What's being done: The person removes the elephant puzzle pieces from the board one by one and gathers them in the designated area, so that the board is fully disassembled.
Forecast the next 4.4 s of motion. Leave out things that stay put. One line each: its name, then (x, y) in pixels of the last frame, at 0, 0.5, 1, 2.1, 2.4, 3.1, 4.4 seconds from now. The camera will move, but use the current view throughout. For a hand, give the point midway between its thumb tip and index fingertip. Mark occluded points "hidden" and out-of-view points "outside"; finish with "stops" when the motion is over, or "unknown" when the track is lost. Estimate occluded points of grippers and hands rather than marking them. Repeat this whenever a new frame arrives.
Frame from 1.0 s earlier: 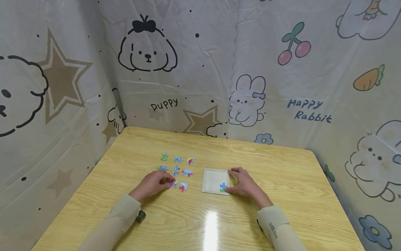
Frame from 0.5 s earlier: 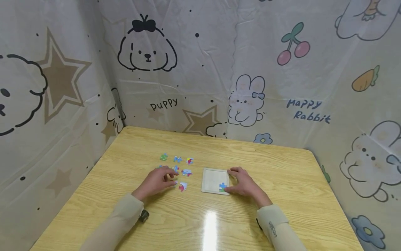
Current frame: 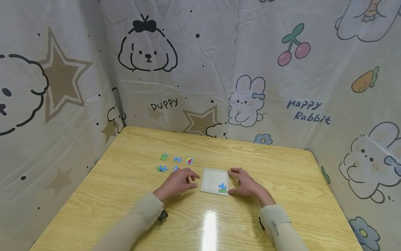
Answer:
blue and green puzzle piece: (222, 188) (222, 188) (223, 187) (223, 188) (223, 187) (221, 184) (199, 178)
left hand: (198, 181) (217, 184) (222, 185) (222, 186) (222, 186) (220, 181) (198, 176)

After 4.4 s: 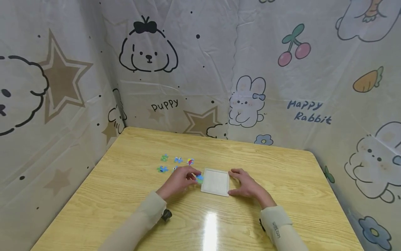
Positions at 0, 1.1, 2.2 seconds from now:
blue and green puzzle piece: (200, 178) (170, 178) (161, 181)
left hand: (199, 176) (169, 176) (162, 178)

